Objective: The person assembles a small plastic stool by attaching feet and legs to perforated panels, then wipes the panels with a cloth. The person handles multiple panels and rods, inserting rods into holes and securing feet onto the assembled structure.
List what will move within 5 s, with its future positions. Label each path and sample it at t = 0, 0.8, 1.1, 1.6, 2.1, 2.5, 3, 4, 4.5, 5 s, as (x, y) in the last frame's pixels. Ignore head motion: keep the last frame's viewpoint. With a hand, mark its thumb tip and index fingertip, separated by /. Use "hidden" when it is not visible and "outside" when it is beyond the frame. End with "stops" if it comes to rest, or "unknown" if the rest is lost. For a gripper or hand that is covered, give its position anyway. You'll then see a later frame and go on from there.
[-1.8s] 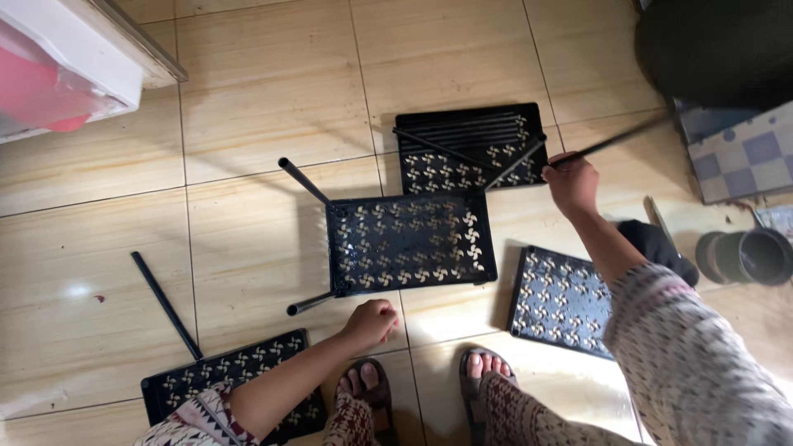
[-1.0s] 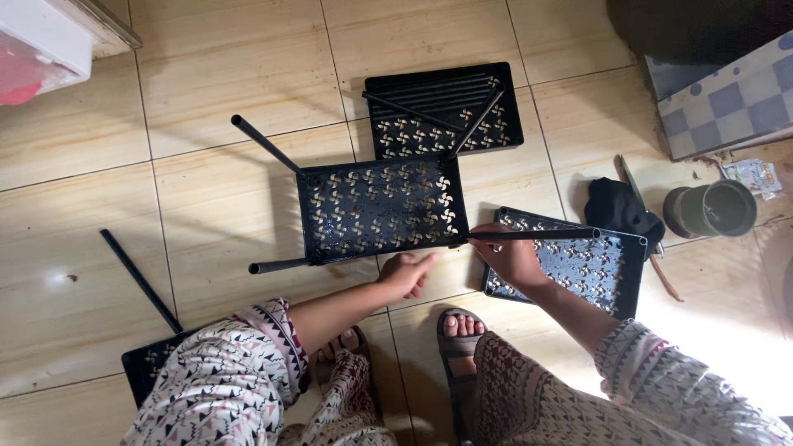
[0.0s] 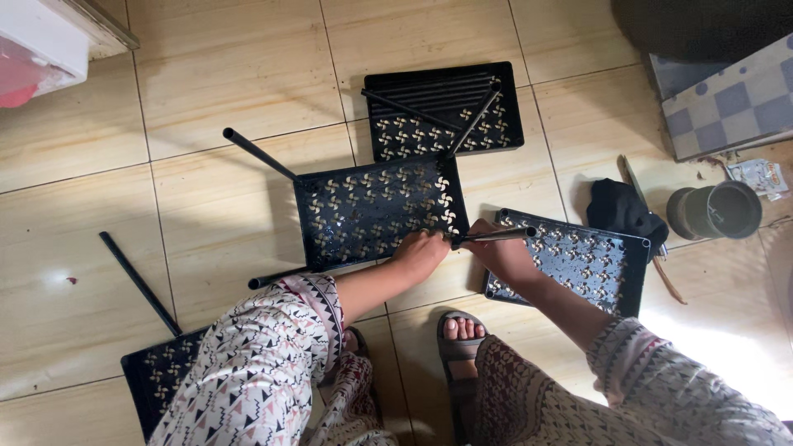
black plastic rod: (498, 235) (499, 237) (499, 237) (499, 237) (499, 237) (492, 222) (492, 214) (505, 219) stops
black cloth: (623, 209) (672, 171) (639, 289) (398, 325) (410, 194) (397, 176) (345, 199) (341, 227) (414, 196) (345, 224)
left hand: (435, 252)/(438, 252) (425, 257)/(421, 238) (451, 276)/(450, 239) (408, 286)/(412, 275) (300, 212)/(290, 207) (312, 219)/(311, 202) stops
right hand: (465, 245)/(473, 237) (743, 169)/(753, 162) (608, 234)/(628, 230) (407, 317)/(394, 273) (425, 199)/(433, 167) (408, 197)/(413, 167) (365, 236)/(350, 204) (366, 247)/(337, 251) (450, 213)/(435, 200) (377, 243)/(338, 229)

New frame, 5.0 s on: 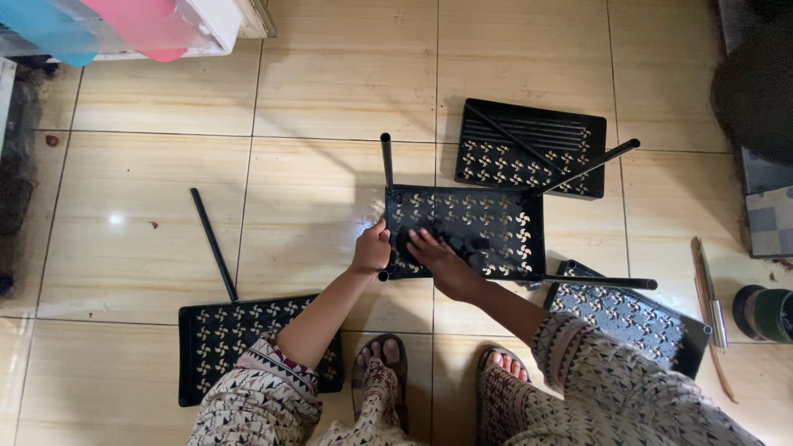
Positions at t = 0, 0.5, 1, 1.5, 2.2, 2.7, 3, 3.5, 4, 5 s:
black plastic rod: (598, 281) (604, 290) (606, 287) (603, 289) (610, 285) (603, 285) (609, 300) (676, 407) stops
black perforated panel with legs: (466, 234) (467, 237) (467, 233) (469, 237) (471, 235) (467, 236) (469, 245) (488, 328) stops
black cloth: (444, 248) (518, 226) (447, 224) (452, 250) (522, 218) (467, 251) (479, 241) (517, 251) (527, 268) (493, 135)
black perforated panel with hooks: (256, 344) (256, 344) (256, 344) (256, 344) (256, 344) (256, 344) (256, 344) (259, 355) (217, 339) (710, 188)
left hand: (386, 232)/(390, 215) (385, 236)/(391, 213) (383, 236)/(388, 216) (387, 237)/(391, 217) (388, 235)/(392, 213) (386, 237)/(390, 216) (390, 233)/(391, 213) (302, 305)/(303, 287) (254, 282)/(257, 280) (463, 92)/(434, 57)
right hand: (443, 269)/(410, 246) (507, 247)/(519, 220) (435, 243)/(416, 202) (441, 282)/(409, 279) (502, 230)/(507, 208) (440, 282)/(417, 280) (496, 258)/(474, 253) (531, 265)/(509, 254) (540, 287)/(518, 267) (512, 230)/(505, 155)

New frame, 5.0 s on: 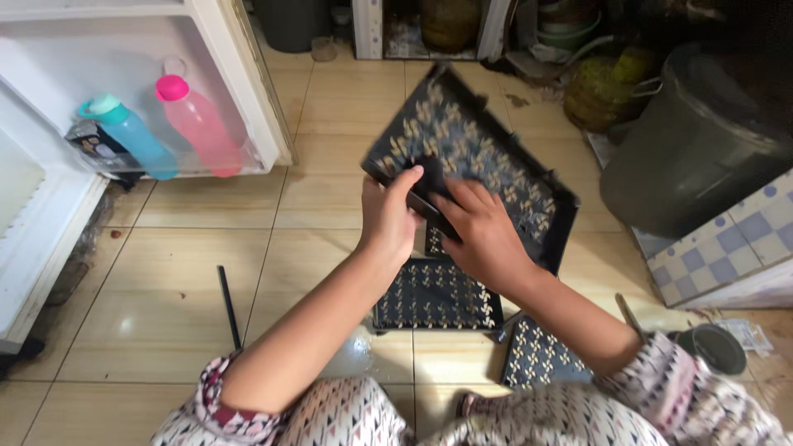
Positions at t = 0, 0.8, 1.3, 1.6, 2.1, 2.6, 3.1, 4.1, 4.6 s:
black cloth: (430, 188) (542, 146) (425, 185) (423, 186) (485, 183) (471, 180) (415, 206) (509, 219) (583, 203)
black perforated panel with hooks: (477, 167) (466, 185) (478, 200) (478, 198) (457, 200) (458, 195) (475, 180) (423, 168) (459, 185)
left hand: (413, 168)/(400, 157) (386, 165)/(398, 160) (388, 198)/(399, 186) (398, 202)/(404, 189) (380, 202)/(388, 189) (375, 193)/(385, 181) (394, 185)/(399, 175) (342, 133)/(360, 133) (391, 207)/(382, 177)
right hand: (449, 242)/(437, 197) (535, 159)/(547, 128) (442, 215)/(433, 181) (443, 213)/(425, 187) (497, 191)/(485, 162) (480, 201)/(471, 179) (433, 259)/(403, 220) (489, 233)/(493, 213) (558, 228)/(559, 215)

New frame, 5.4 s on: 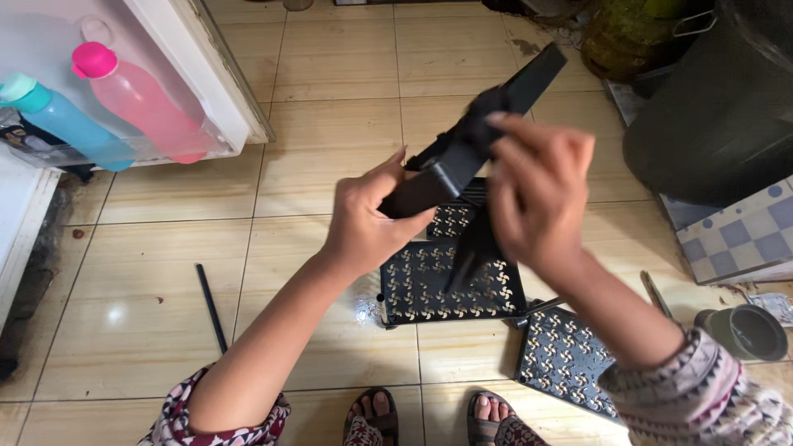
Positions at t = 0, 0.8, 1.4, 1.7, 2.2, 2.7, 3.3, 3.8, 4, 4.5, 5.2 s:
black cloth: (481, 142) (398, 125) (383, 171) (533, 121) (551, 60) (399, 162) (545, 67) (542, 75) (460, 96) (587, 94) (461, 108)
black perforated panel with hooks: (468, 139) (472, 137) (460, 109) (433, 118) (452, 167) (451, 126) (441, 143) (452, 164) (469, 158) (471, 166) (461, 161)
left hand: (432, 202)/(417, 180) (370, 163)/(392, 154) (349, 121)/(382, 113) (308, 130)/(342, 123) (343, 151)/(365, 153) (340, 131)/(373, 130) (337, 147)/(374, 141) (365, 171)/(394, 172) (388, 166)/(401, 182) (375, 179)/(396, 176) (393, 165)/(401, 179)
right hand: (507, 167)/(499, 149) (436, 176)/(418, 143) (407, 214)/(398, 183) (545, 126)/(550, 93) (631, 3)/(660, 9) (416, 184)/(412, 135) (554, 69)/(563, 22) (557, 85)/(560, 36) (470, 137)/(487, 85) (600, 80)/(616, 56) (462, 149)/(463, 113)

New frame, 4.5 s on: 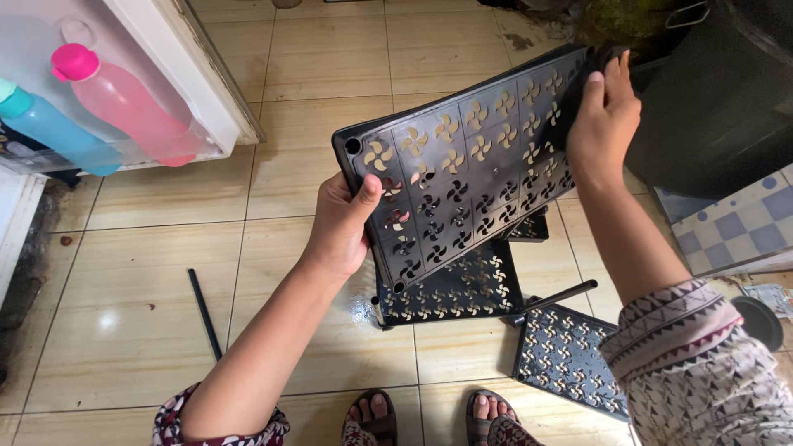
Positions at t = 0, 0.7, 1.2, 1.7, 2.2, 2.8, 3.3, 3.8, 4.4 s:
black cloth: (585, 87) (458, 102) (528, 100) (473, 147) (475, 139) (539, 83) (625, 157) (569, 368) (596, 363)
black perforated panel with hooks: (468, 161) (451, 157) (448, 175) (451, 145) (449, 140) (450, 161) (290, 44) (284, 261) (287, 307)
black perforated panel: (570, 359) (570, 359) (570, 359) (570, 359) (570, 359) (570, 359) (570, 359) (570, 359) (667, 294)
left hand: (371, 175)/(392, 172) (389, 161)/(398, 176) (372, 167)/(390, 173) (344, 156)/(369, 158) (355, 146)/(377, 152) (360, 159)/(380, 166) (272, 135)/(256, 144) (337, 271)/(310, 278) (339, 351)/(338, 347)
right hand: (597, 72)/(614, 48) (459, 144)/(460, 107) (531, 107)/(544, 72) (477, 183)/(482, 144) (473, 173)/(477, 137) (528, 111)/(544, 71) (668, 148)/(661, 151) (538, 350)/(550, 346) (571, 343)/(575, 337)

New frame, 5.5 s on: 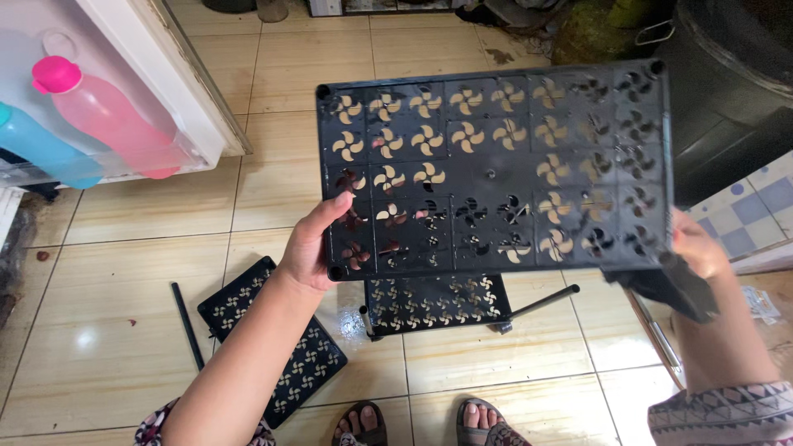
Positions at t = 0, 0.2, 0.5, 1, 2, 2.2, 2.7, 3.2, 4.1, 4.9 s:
black cloth: (669, 287) (639, 206) (431, 204) (514, 141) (429, 169) (395, 166) (420, 151) (401, 172) (426, 171) (513, 137)
black perforated panel: (493, 171) (452, 151) (467, 156) (476, 201) (465, 202) (477, 196) (481, 208) (482, 199) (465, 203) (447, 204)
left hand: (338, 185)/(382, 171) (338, 196)/(383, 176) (396, 213)/(433, 192) (400, 236)/(438, 219) (429, 263)/(430, 243) (431, 262)/(434, 242) (437, 266)/(442, 246) (434, 267)/(439, 250) (416, 272)/(425, 250) (404, 267)/(421, 228)
right hand: (660, 232)/(617, 221) (653, 172)/(638, 171) (461, 220)/(461, 174) (511, 131)/(517, 93) (438, 177)/(431, 130) (428, 196)/(420, 147) (432, 181)/(435, 127) (427, 194)/(425, 139) (447, 174)/(445, 127) (519, 124)/(529, 95)

